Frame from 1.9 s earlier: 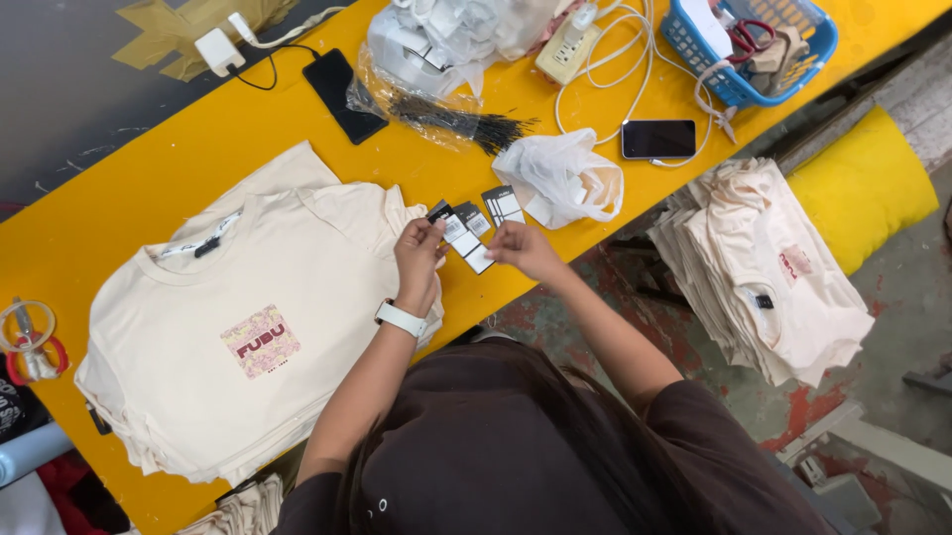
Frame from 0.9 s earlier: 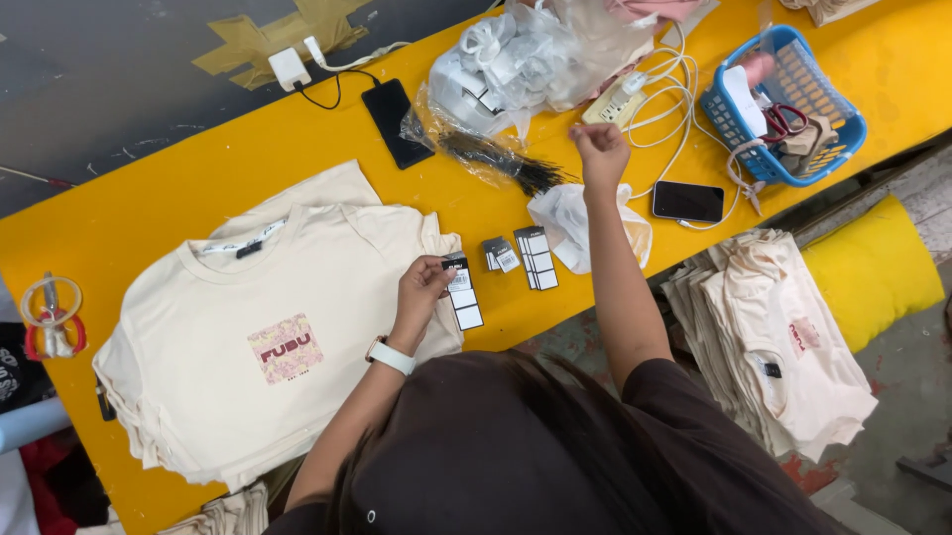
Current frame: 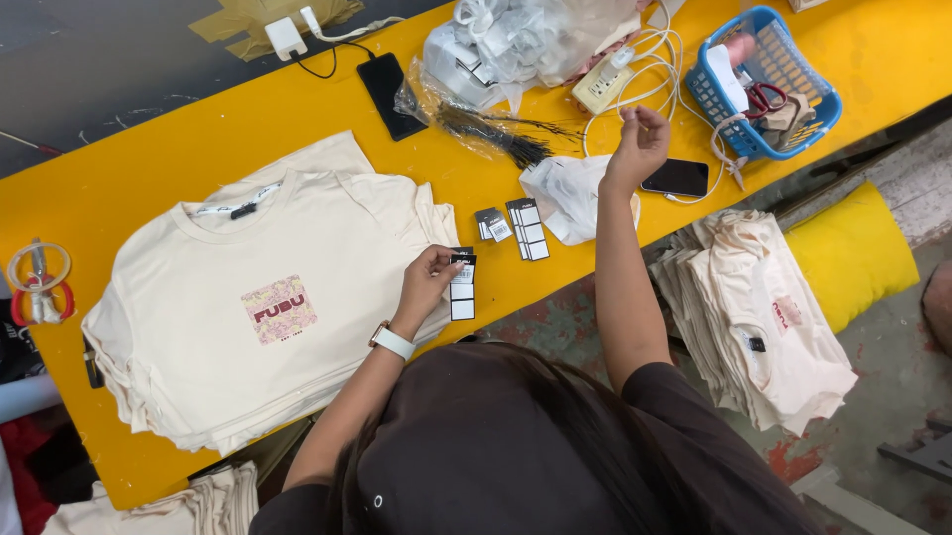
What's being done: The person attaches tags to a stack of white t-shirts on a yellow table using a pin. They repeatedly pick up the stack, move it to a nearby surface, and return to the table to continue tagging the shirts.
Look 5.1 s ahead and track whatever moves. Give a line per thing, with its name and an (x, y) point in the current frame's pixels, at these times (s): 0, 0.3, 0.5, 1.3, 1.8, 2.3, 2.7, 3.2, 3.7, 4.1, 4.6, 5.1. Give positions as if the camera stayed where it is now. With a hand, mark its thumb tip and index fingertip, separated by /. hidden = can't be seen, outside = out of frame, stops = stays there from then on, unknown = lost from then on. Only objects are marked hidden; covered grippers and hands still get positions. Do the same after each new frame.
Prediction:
black and white hang tags: (463, 284) (475, 290) (477, 292) (479, 273) (460, 253) (458, 238) (456, 246) (386, 262) (274, 295) (244, 292) (250, 285) (255, 279)
thin black tag fastener string: (614, 114) (602, 117) (612, 117) (563, 88) (516, 100) (483, 195) (470, 217) (393, 249) (277, 281) (243, 283) (252, 259) (258, 210)
left hand: (462, 266)/(458, 255) (475, 270)/(471, 259) (477, 270)/(473, 260) (479, 253)/(476, 244) (457, 231)/(451, 220) (452, 220)/(442, 196) (453, 229)/(447, 212) (382, 257)/(376, 243) (265, 289)/(250, 274) (234, 291)/(228, 280) (255, 278)/(252, 262) (246, 255)/(238, 237)
right hand: (633, 106)/(640, 105) (609, 109)/(618, 112) (629, 109)/(636, 115) (567, 86)/(576, 87) (523, 103)/(521, 96) (489, 203)/(488, 181) (469, 223)/(478, 211) (396, 251)/(401, 240) (281, 279)/(287, 278) (250, 283)/(252, 282) (258, 261)/(246, 245) (263, 184)/(272, 177)

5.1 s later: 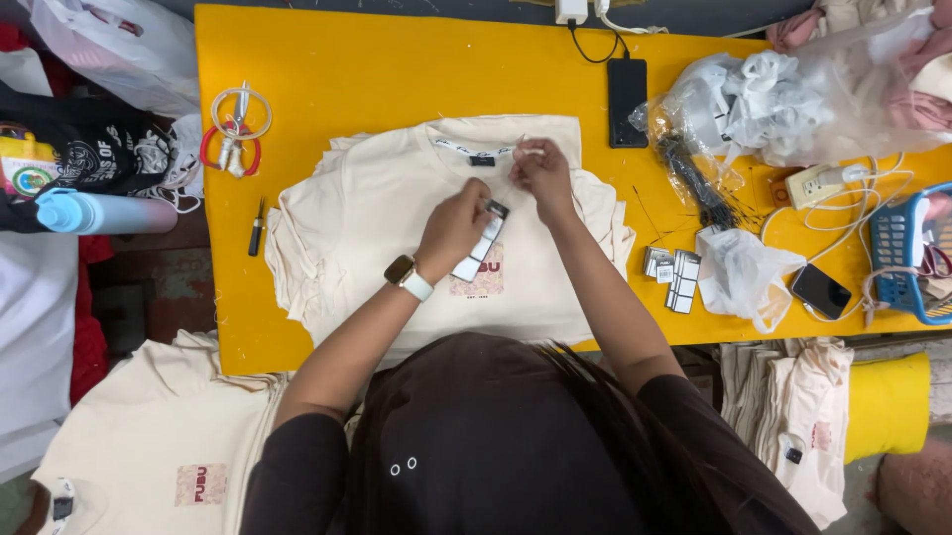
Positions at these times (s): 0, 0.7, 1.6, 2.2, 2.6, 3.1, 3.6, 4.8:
cream FUBU t-shirt: (424, 230) (424, 230) (424, 230) (424, 230) (424, 230) (424, 230) (424, 230) (467, 218)
black and white hang tags: (480, 241) (474, 220) (480, 216) (480, 216) (474, 206) (473, 208) (474, 219) (482, 223)
thin black tag fastener string: (507, 175) (491, 163) (491, 156) (480, 147) (473, 151) (472, 155) (469, 178) (477, 188)
left hand: (489, 217)/(489, 197) (480, 196)/(478, 164) (478, 155)/(480, 154) (494, 186)/(497, 173) (463, 154)/(469, 154) (470, 160)/(480, 163) (471, 183)/(470, 184) (336, 279)/(323, 286)
right hand: (516, 150)/(520, 145) (500, 163)/(490, 143) (493, 157)/(501, 138) (461, 126)/(461, 113) (477, 145)/(470, 139) (474, 148)/(469, 147) (467, 175)/(467, 179) (644, 256)/(657, 258)

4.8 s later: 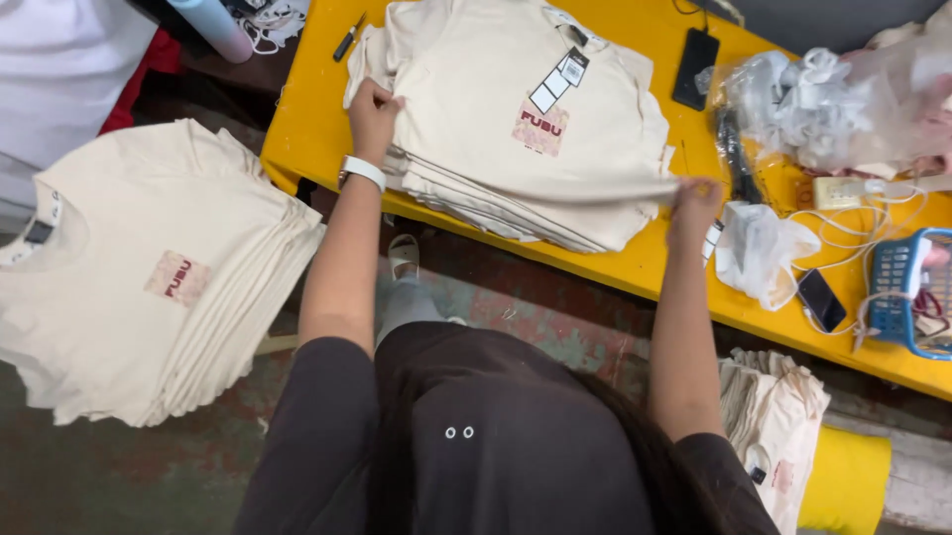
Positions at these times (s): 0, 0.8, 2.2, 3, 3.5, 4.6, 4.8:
cream FUBU t-shirt: (528, 111) (296, 342) (171, 206) stops
black and white hang tags: (558, 80) (338, 369) hidden hidden hidden hidden hidden
black and white hang tags: hidden hidden hidden (715, 229) (676, 213) (708, 216) (704, 183)
left hand: (403, 96)/(388, 97) outside (247, 247)/(249, 244) (422, 137)/(419, 106) (674, 212)/(670, 213) (710, 200)/(703, 199) (707, 166)/(702, 160)
right hand: (685, 177)/(697, 178) (397, 209)/(386, 207) (475, 311)/(472, 316) (694, 226)/(712, 236) (689, 221)/(684, 223) (712, 226)/(713, 227) (728, 187)/(730, 181)

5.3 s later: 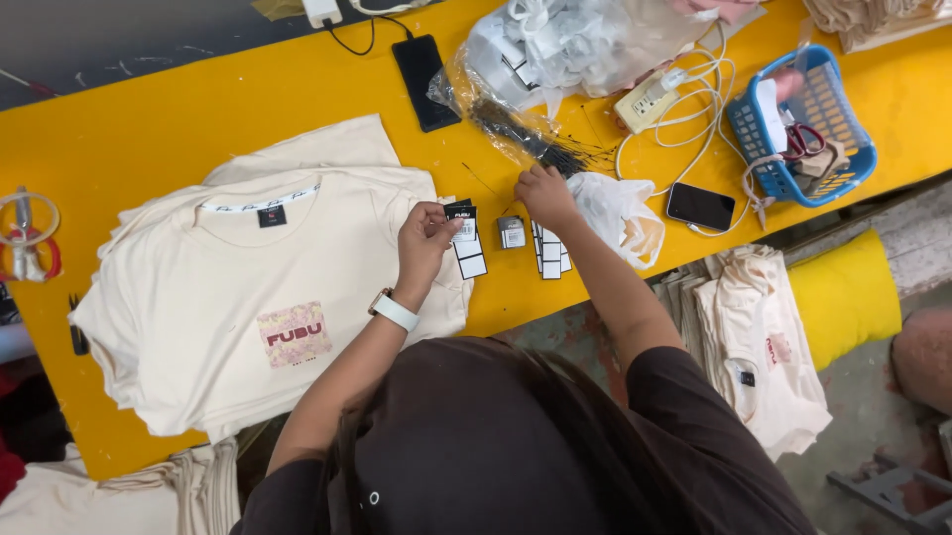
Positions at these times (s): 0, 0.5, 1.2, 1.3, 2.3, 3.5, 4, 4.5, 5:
black and white hang tags: (467, 241) (461, 383) (485, 432) (489, 438) hidden outside outside outside outside
thin black tag fastener string: hidden (586, 109) (657, 126) (620, 145) (468, 282) (322, 293) (300, 225) (338, 267) (343, 273)
left hand: (460, 222)/(446, 213) (454, 236)/(438, 235) (471, 253)/(455, 252) (474, 254)/(458, 252) (456, 289)/(457, 295) (305, 308)/(306, 311) (274, 270)/(271, 254) (276, 214)/(280, 216) (271, 213)/(280, 215)
right hand: (516, 197)/(520, 196) (590, 111)/(598, 109) (651, 130)/(654, 129) (622, 149)/(622, 147) (479, 287)/(473, 295) (341, 290)/(332, 282) (311, 190)/(317, 187) (312, 212)/(305, 208) (306, 210)/(298, 195)

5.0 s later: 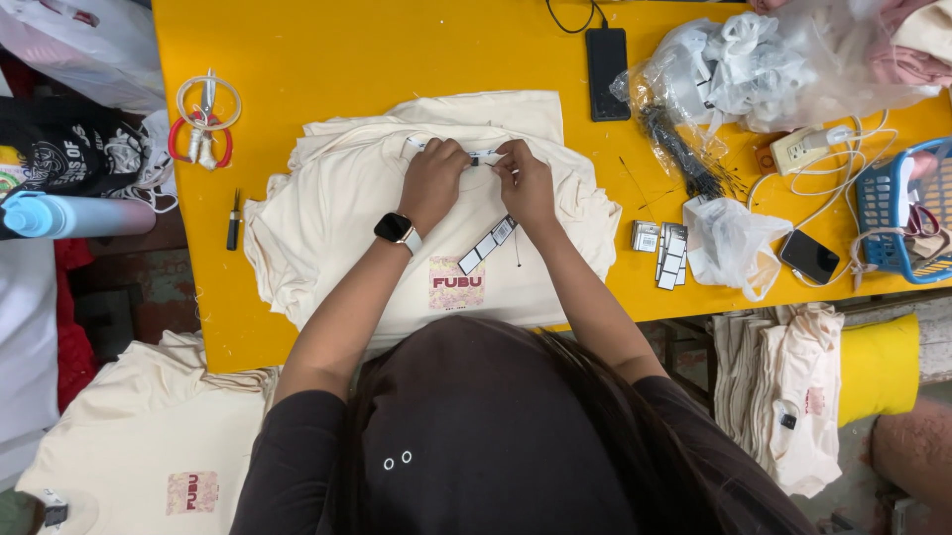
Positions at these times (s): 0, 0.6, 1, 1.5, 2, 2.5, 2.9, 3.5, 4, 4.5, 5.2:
cream FUBU t-shirt: (437, 238) (437, 238) (437, 238) (437, 238) (437, 238) (437, 238) (437, 238) (437, 238) (437, 238) (448, 222) (382, 480)
black and white hang tags: (486, 244) (486, 244) (486, 244) (486, 244) (455, 217) (451, 208) (455, 210) (466, 221) (472, 220) (476, 209) (377, 519)
thin black tag fastener string: (515, 238) (517, 232) (522, 227) (493, 190) (470, 165) (453, 164) (449, 168) (451, 175) (451, 179) (457, 169) hidden
left hand: (461, 163)/(468, 167) (467, 164)/(467, 168) (468, 162)/(467, 167) (515, 247)/(527, 235) (475, 182)/(474, 174) (439, 172)/(445, 162) (445, 176)/(440, 148) (447, 177)/(450, 176) (403, 226)/(399, 217) (315, 310)/(307, 312) outside
right hand: (498, 169)/(499, 153) (483, 165)/(480, 150) (493, 175)/(496, 149) (458, 164)/(461, 148) (461, 148)/(456, 142) (459, 163)/(455, 160) (458, 165)/(454, 167) (448, 170)/(448, 173) (604, 232)/(612, 230) (581, 287)/(590, 288) (480, 344)/(479, 338)

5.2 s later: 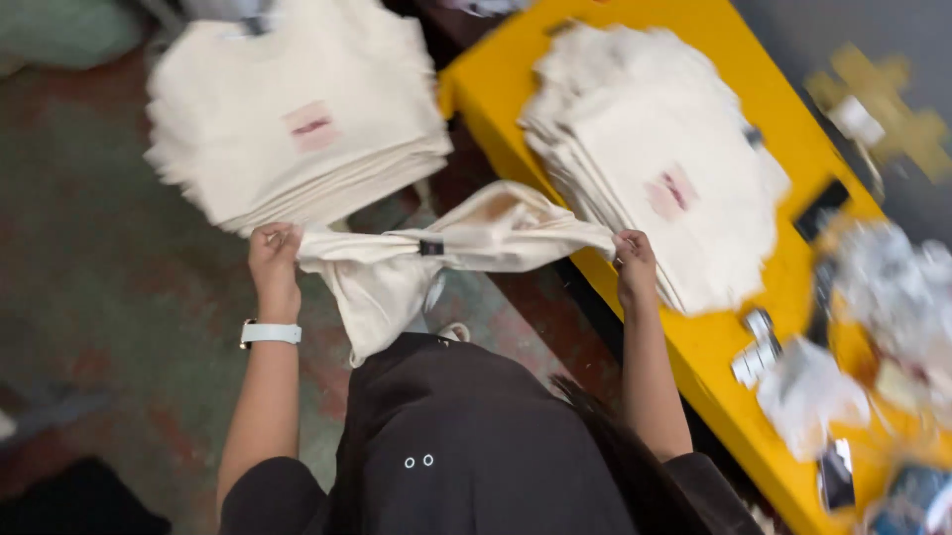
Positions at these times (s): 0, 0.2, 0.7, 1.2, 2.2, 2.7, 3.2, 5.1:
cream FUBU t-shirt: (439, 253) (370, 247) (226, 77) outside (308, 103) (307, 92) (291, 109) (306, 99)
black and white hang tags: (455, 241) (363, 270) (296, 154) hidden hidden hidden hidden hidden
left hand: (294, 229)/(282, 225) (172, 270)/(164, 268) outside (91, 151)/(93, 144) (212, 151)/(186, 130) (324, 57)/(321, 41) (348, 8)/(356, 11) unknown
right hand: (616, 239)/(621, 235) (570, 167)/(576, 157) outside (444, 5)/outside (412, 103)/(417, 86) unknown

